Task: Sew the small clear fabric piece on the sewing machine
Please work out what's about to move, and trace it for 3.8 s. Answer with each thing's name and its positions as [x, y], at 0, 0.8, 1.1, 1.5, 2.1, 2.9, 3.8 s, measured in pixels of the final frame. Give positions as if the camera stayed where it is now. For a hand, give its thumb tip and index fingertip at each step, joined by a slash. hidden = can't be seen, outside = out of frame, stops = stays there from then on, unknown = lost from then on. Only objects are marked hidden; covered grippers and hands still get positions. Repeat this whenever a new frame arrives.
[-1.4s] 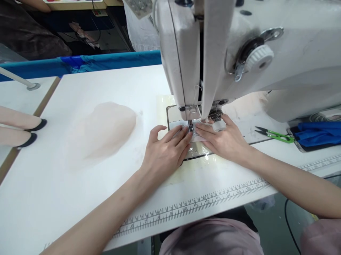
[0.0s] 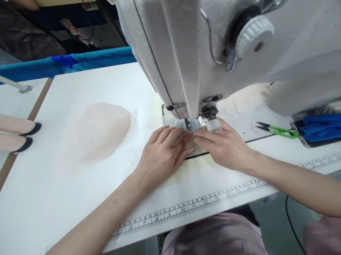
right hand: [207, 139]/[194, 142] [207, 135]/[194, 131] [207, 135]/[194, 131] [206, 138]/[193, 139] [200, 141]/[193, 142] [206, 136]/[192, 136] [205, 133]/[191, 131]

